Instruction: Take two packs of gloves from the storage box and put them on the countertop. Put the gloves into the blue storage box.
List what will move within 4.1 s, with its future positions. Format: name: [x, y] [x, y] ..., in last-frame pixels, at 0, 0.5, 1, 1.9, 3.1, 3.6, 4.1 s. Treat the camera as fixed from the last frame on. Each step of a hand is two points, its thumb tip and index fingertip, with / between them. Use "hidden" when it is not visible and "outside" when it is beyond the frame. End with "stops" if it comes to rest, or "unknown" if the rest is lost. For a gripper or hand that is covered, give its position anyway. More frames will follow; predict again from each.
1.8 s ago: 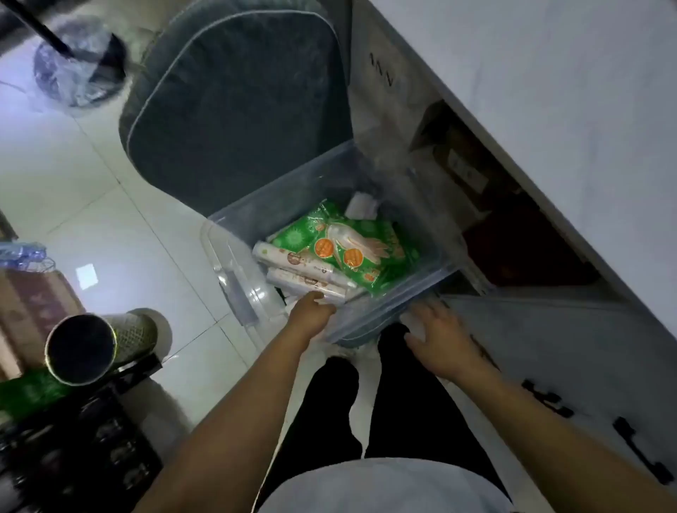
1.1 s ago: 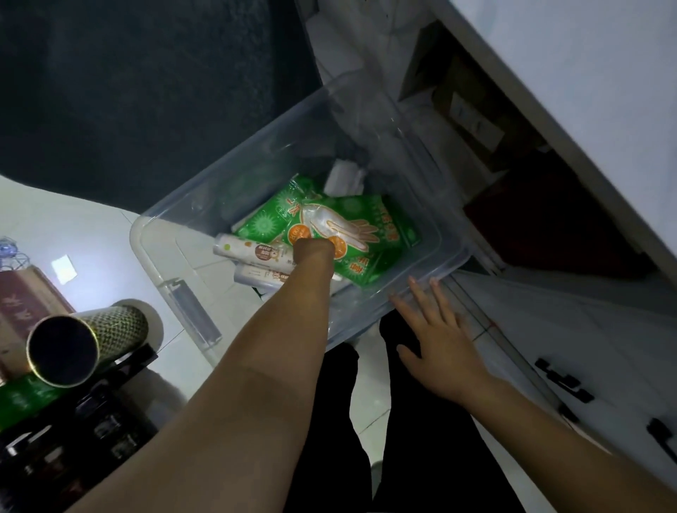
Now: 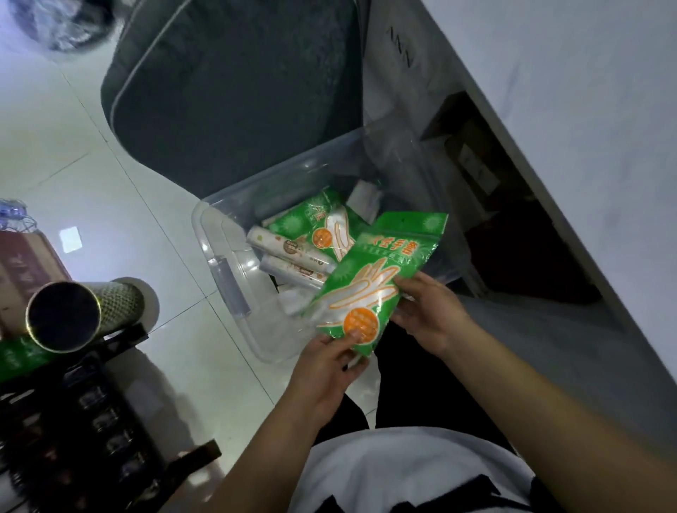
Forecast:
green pack of disposable gloves: [376, 278] [432, 313] [446, 331] [474, 380] outside outside outside
green pack of disposable gloves: [326, 226] [326, 226] [362, 243] [368, 246] outside outside hidden
left hand: [364, 336]/[362, 321] [315, 285]/[316, 274] [361, 250]/[368, 238] [355, 225]/[371, 224] outside/[676, 202] [664, 223]/[663, 199] outside/[669, 195]
right hand: [391, 282]/[387, 273] [441, 314]/[442, 306] [457, 350]/[454, 353] [478, 412]/[473, 402] outside outside outside

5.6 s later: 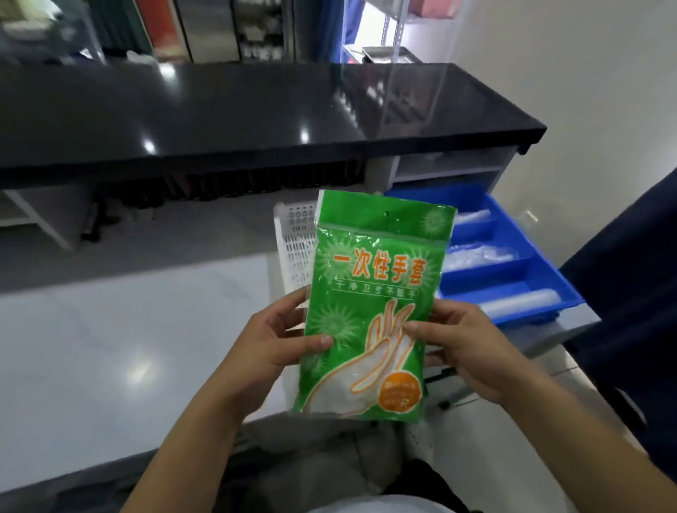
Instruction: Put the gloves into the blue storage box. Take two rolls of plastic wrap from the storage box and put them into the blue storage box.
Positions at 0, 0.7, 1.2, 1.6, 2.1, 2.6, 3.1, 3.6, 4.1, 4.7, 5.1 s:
green pack of disposable gloves: [372, 307] [487, 148] [442, 199] [437, 201] [445, 193] stops
left hand: [330, 347]/[326, 287] [449, 253]/[426, 228] [432, 270]/[404, 248] [431, 269]/[404, 249] [429, 270]/[403, 249] [426, 273]/[403, 251] [439, 260]/[405, 235] outside outside outside outside
right hand: [403, 331]/[393, 314] [521, 148]/[507, 140] [467, 187]/[458, 191] [456, 180]/[443, 185] [439, 212]/[433, 191] [435, 214]/[429, 193] [452, 214]/[438, 192] outside outside outside outside

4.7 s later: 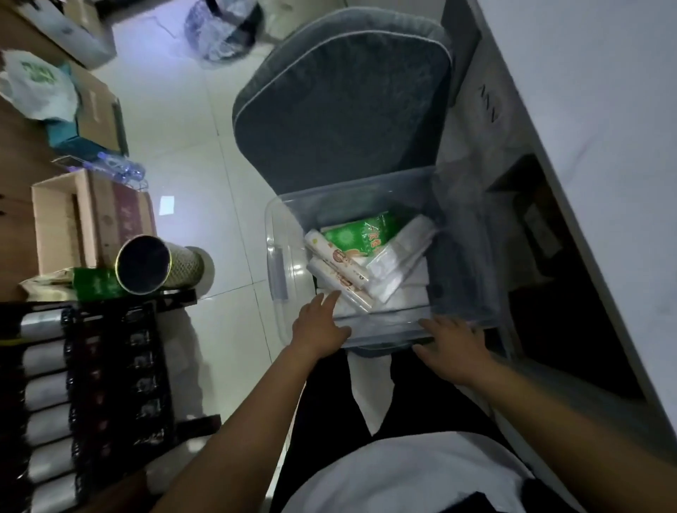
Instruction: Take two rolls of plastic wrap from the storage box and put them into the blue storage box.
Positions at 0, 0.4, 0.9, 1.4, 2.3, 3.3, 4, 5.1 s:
white roll of plastic wrap: [338, 259] [338, 259] [336, 257] [296, 249] [290, 249] [414, 443] outside hidden
white roll of plastic wrap: [342, 285] [342, 285] [342, 285] [342, 285] [373, 254] outside outside outside
left hand: [349, 328]/[337, 290] [335, 283]/[347, 258] [340, 266]/[350, 258] [307, 258]/[299, 235] [299, 258]/[285, 240] [416, 445]/[450, 398] outside unknown
right hand: [412, 345]/[417, 319] [410, 347]/[420, 324] [412, 343]/[421, 324] [361, 306]/[371, 284] [366, 271]/[377, 256] outside outside outside

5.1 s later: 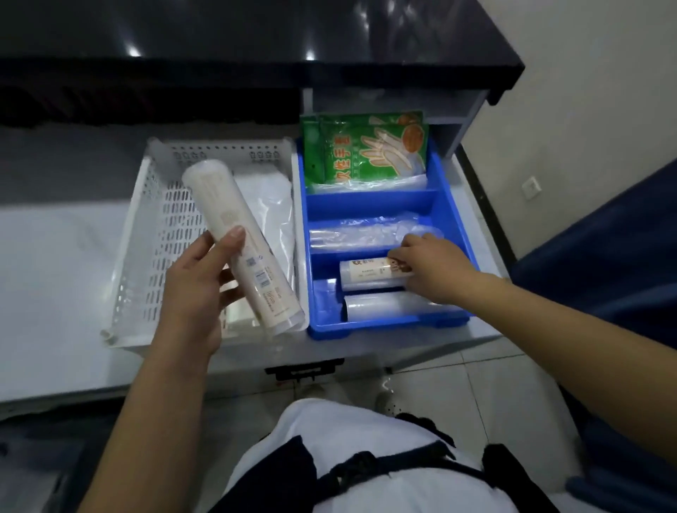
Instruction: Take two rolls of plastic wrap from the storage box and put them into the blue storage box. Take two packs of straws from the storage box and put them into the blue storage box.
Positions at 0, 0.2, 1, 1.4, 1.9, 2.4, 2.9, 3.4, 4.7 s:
white roll of plastic wrap: [244, 248] [265, 250] [444, 276] [445, 272] [468, 270] [464, 276] [421, 328] hidden hidden
white roll of plastic wrap: [389, 272] [399, 266] [533, 246] [533, 246] [533, 246] [533, 246] hidden hidden hidden
left hand: [238, 232]/[244, 228] [253, 238]/[253, 231] [434, 287]/[437, 259] [435, 288]/[434, 241] [412, 307]/[381, 260] [404, 318]/[381, 263] [233, 499]/[172, 439] outside outside
right hand: [403, 276]/[387, 258] [414, 288]/[405, 257] [511, 265]/[511, 238] [476, 301]/[472, 265] [475, 310]/[481, 261] [469, 315]/[468, 266] [279, 503]/[267, 429] outside outside

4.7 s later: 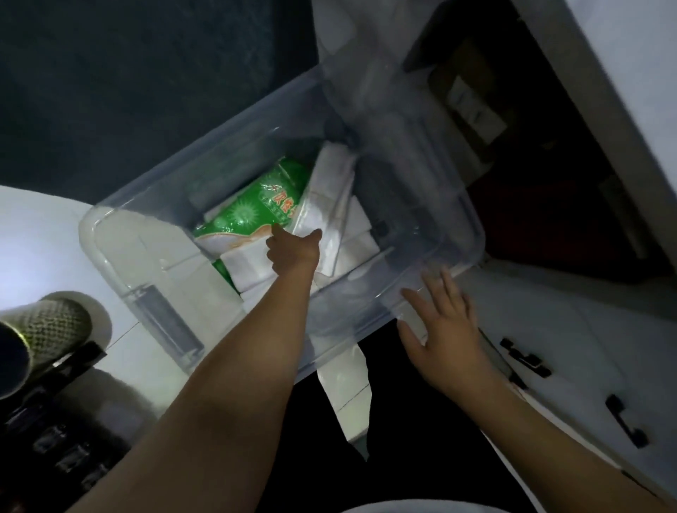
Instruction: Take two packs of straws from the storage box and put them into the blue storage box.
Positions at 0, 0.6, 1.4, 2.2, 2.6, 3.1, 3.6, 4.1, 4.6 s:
clear pack of straws with rubber band: [323, 199] [318, 221] [308, 272] [433, 297] [445, 309] [470, 311] outside outside outside
clear pack of straws with rubber band: [337, 227] [337, 227] [337, 227] [337, 227] [335, 210] [344, 225] hidden outside outside
left hand: [321, 229]/[276, 228] [307, 252]/[294, 237] [304, 452]/[288, 393] [307, 278]/[285, 262] [341, 238]/[306, 221] [326, 246]/[314, 229] [447, 121]/outside outside [633, 140]/[653, 100]
right hand: [401, 324]/[404, 293] [414, 320]/[409, 292] [361, 328]/[307, 255] [444, 298]/[440, 286] [453, 307]/[455, 298] [481, 309]/[486, 294] outside outside outside

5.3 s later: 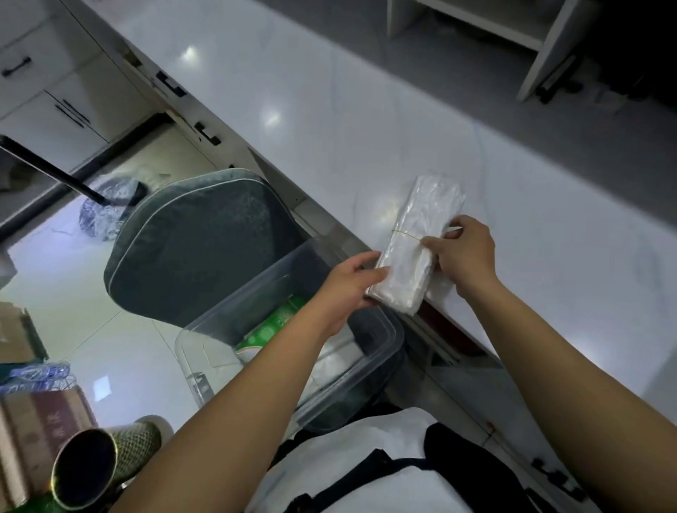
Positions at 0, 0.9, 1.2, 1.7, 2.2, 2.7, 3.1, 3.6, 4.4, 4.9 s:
clear pack of straws with rubber band: [419, 241] [334, 388] [344, 483] outside hidden hidden hidden outside outside outside
clear pack of straws with rubber band: [405, 254] [309, 374] [313, 462] outside outside hidden outside outside outside outside
left hand: [388, 270]/[385, 258] [279, 398]/[305, 384] [307, 510]/[343, 447] outside outside unknown
right hand: [423, 239]/[436, 230] [343, 401]/[354, 378] [352, 492]/[370, 470] outside unknown

